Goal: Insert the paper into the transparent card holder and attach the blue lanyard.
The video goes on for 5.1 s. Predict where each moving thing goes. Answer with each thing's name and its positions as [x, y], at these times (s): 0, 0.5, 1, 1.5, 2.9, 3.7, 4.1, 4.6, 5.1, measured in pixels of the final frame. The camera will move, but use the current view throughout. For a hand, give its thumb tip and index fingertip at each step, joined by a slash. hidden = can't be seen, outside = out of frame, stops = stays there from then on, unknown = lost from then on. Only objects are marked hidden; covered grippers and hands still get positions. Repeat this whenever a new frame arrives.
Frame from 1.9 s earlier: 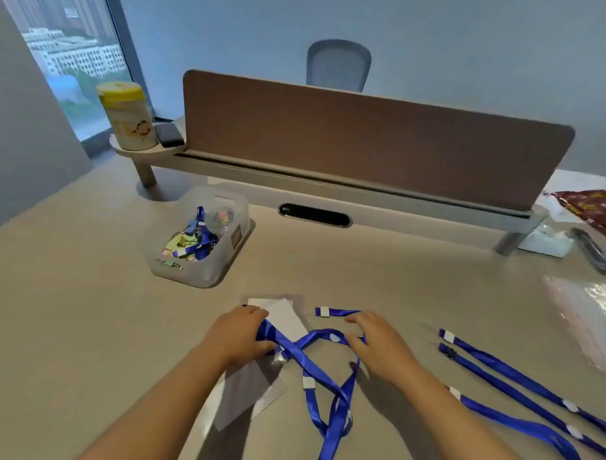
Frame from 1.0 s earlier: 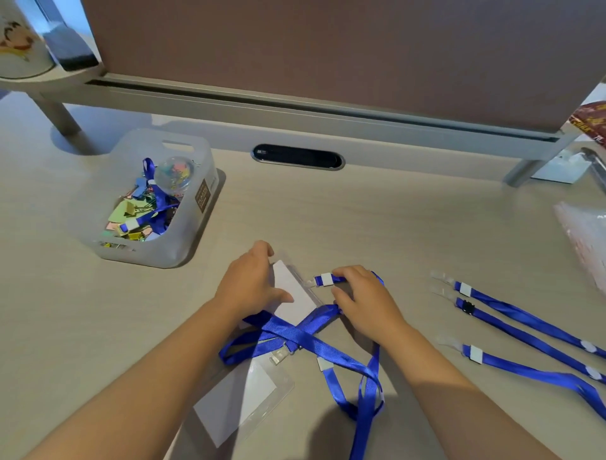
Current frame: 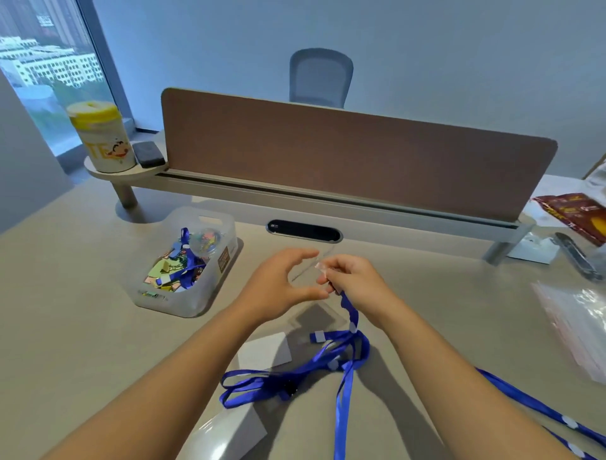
clear card holder with white paper: [311, 267] [302, 288] [301, 306] [298, 272] [281, 232] [274, 272] [215, 239] [89, 239] [97, 241]
blue lanyard with white buckle: [331, 353] [330, 354] [326, 355] [317, 338] [319, 287] [296, 315] [268, 262] [167, 234] [176, 260]
left hand: [326, 285]/[319, 245] [314, 276]/[310, 269] [312, 264]/[310, 270] [307, 242]/[312, 236] [274, 219]/[281, 215] [265, 264]/[271, 258] [206, 228]/[210, 222] [78, 224]/[81, 218] [85, 231]/[89, 223]
right hand: [323, 265]/[312, 262] [314, 277]/[305, 279] [313, 270]/[306, 274] [312, 243]/[300, 249] [333, 196]/[330, 179] [327, 308]/[323, 306] [269, 251]/[271, 251] [157, 203]/[152, 202] [175, 247]/[175, 248]

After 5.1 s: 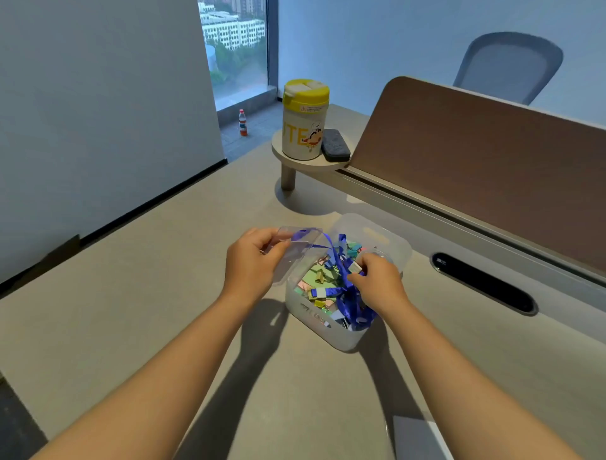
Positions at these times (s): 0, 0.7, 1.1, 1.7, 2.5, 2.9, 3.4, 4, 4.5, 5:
clear card holder with white paper: [294, 250] [309, 251] [500, 369] outside outside outside outside outside outside outside
left hand: [285, 235]/[288, 225] [300, 241]/[304, 233] [507, 368]/[511, 356] outside outside outside outside outside outside outside
right hand: [351, 270]/[354, 274] [352, 273]/[362, 251] [572, 425]/[564, 402] outside outside outside outside outside outside outside

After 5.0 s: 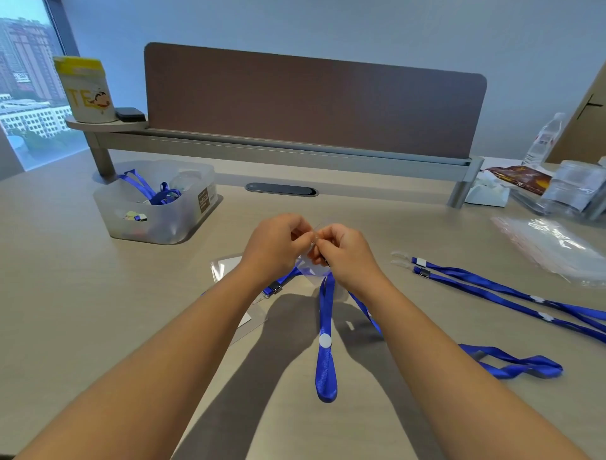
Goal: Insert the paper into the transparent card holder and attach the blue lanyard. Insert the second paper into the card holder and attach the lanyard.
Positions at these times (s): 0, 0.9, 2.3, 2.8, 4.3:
clear card holder with white paper: [309, 265] [286, 218] [238, 200] [251, 197] [251, 197]
clear card holder with white paper: [225, 268] [225, 268] [225, 268] [225, 268] [263, 264]
blue lanyard with black buckle: [379, 328] [389, 320] [357, 170] stops
left hand: [312, 226]/[311, 225] [278, 206]/[285, 199] [267, 201]/[269, 212] [292, 210]/[279, 206] [279, 256]/[266, 242]
right hand: [313, 233]/[304, 240] [351, 239]/[345, 237] [335, 204]/[335, 196] [306, 214]/[316, 203] [290, 241]/[291, 245]

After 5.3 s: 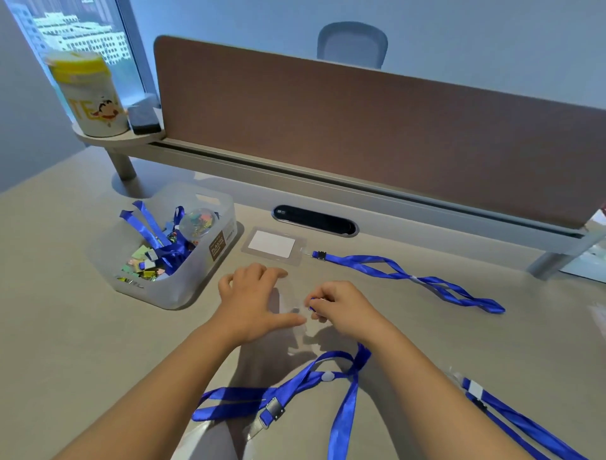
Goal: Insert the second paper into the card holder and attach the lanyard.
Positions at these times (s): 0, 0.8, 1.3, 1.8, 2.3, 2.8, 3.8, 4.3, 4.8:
clear card holder with white paper: [280, 308] [281, 295] [282, 277] [286, 293] [284, 298] [292, 301] [283, 224] [263, 206] [267, 290]
blue lanyard with white buckle: [328, 377] [315, 356] [303, 347] [304, 344] [305, 340] [306, 337] [294, 324] [319, 295] [300, 323]
left hand: [309, 311]/[289, 264] [281, 257]/[288, 252] [299, 270]/[286, 251] [299, 264]/[287, 259] [297, 242]/[293, 251] [291, 240]/[298, 253] [274, 215]/[282, 208] [262, 211]/[267, 207] [270, 291]/[277, 282]
right hand: [309, 297]/[297, 303] [308, 262]/[302, 253] [300, 256]/[292, 271] [293, 262]/[284, 268] [302, 249]/[293, 256] [301, 247]/[296, 257] [300, 216]/[300, 228] [303, 191]/[302, 196] [321, 315]/[307, 277]

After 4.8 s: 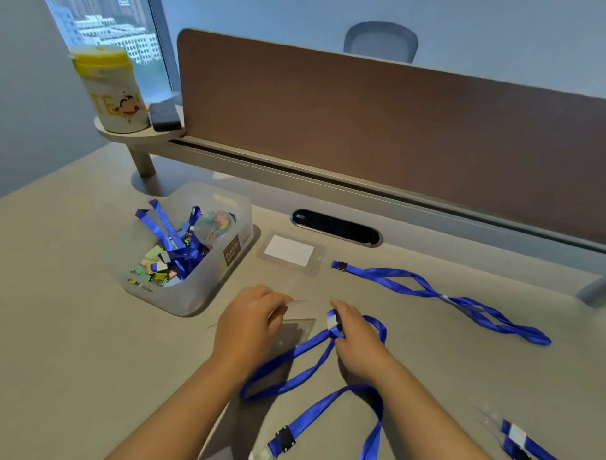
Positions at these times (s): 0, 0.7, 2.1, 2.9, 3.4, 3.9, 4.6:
clear card holder with white paper: [282, 305] [272, 310] [84, 179] [412, 341] [466, 366] [475, 386] [477, 378]
blue lanyard with white buckle: [317, 346] [296, 343] [156, 243] hidden hidden hidden [158, 235]
blue lanyard with white buckle: [516, 452] [516, 452] [516, 452] [516, 452] outside outside outside
left hand: [285, 305]/[294, 296] [272, 304]/[280, 293] [70, 173]/[82, 165] [403, 322]/[414, 315] [461, 362]/[470, 356] [465, 351]/[481, 341] [475, 352]/[482, 344]
right hand: [340, 334]/[326, 290] [316, 341]/[320, 344] [175, 227]/[197, 220] [475, 386]/[475, 366] [505, 445]/[501, 436] [518, 392]/[509, 385] [507, 365]/[498, 378]

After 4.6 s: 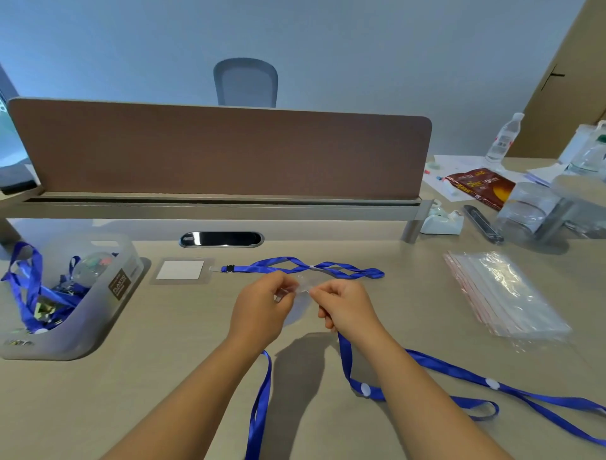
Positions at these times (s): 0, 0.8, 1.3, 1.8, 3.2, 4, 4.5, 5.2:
clear card holder with white paper: [297, 302] [285, 314] [281, 303] [281, 292] [222, 241] [170, 298] [154, 302] [165, 295]
blue lanyard with white buckle: [369, 391] [345, 387] [343, 371] [338, 358] [329, 261] [290, 302] [293, 302] [304, 294]
left hand: [292, 286]/[297, 280] [292, 286]/[299, 273] [285, 279]/[289, 273] [286, 271]/[287, 272] [215, 238]/[220, 235] [217, 312]/[205, 288] [200, 312]/[182, 289] [215, 307]/[208, 280]
right hand: [310, 286]/[306, 296] [292, 280]/[287, 291] [289, 286]/[279, 291] [289, 273]/[279, 279] [336, 224]/[328, 218] [247, 311]/[257, 283] [264, 311]/[276, 288] [295, 295]/[317, 280]

